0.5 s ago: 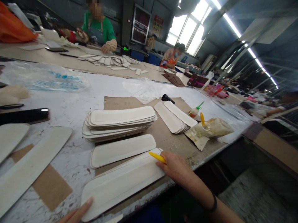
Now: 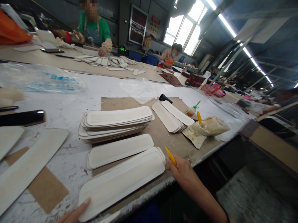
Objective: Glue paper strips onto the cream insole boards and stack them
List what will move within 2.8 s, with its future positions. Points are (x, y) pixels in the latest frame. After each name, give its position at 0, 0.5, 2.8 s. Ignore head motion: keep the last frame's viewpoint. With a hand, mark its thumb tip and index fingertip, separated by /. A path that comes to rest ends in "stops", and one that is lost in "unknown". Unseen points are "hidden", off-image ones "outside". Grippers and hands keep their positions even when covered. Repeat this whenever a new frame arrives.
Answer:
yellow-handled glue brush: (174, 162) (175, 171) (144, 165)
cream insole board: (123, 181) (122, 183) (109, 156)
single paper strip: (123, 180) (121, 183) (109, 156)
right hand: (167, 158)/(168, 165) (162, 163)/(168, 167) (134, 159)/(134, 169)

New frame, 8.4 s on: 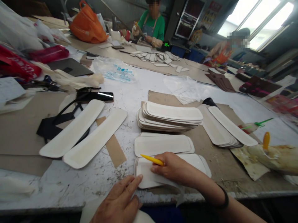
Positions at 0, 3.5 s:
yellow-handled glue brush: (158, 162) (208, 165)
bunch of paper strips: (135, 217) (143, 196)
single paper strip: (173, 185) (173, 170)
left hand: (132, 203)/(135, 207) (134, 189)/(141, 180)
right hand: (154, 169)/(160, 173) (200, 165)/(196, 158)

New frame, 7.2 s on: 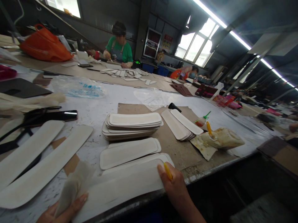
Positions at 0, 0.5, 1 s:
right hand: (159, 166)/(165, 177) (164, 163)/(164, 177) (168, 173)/(159, 166)

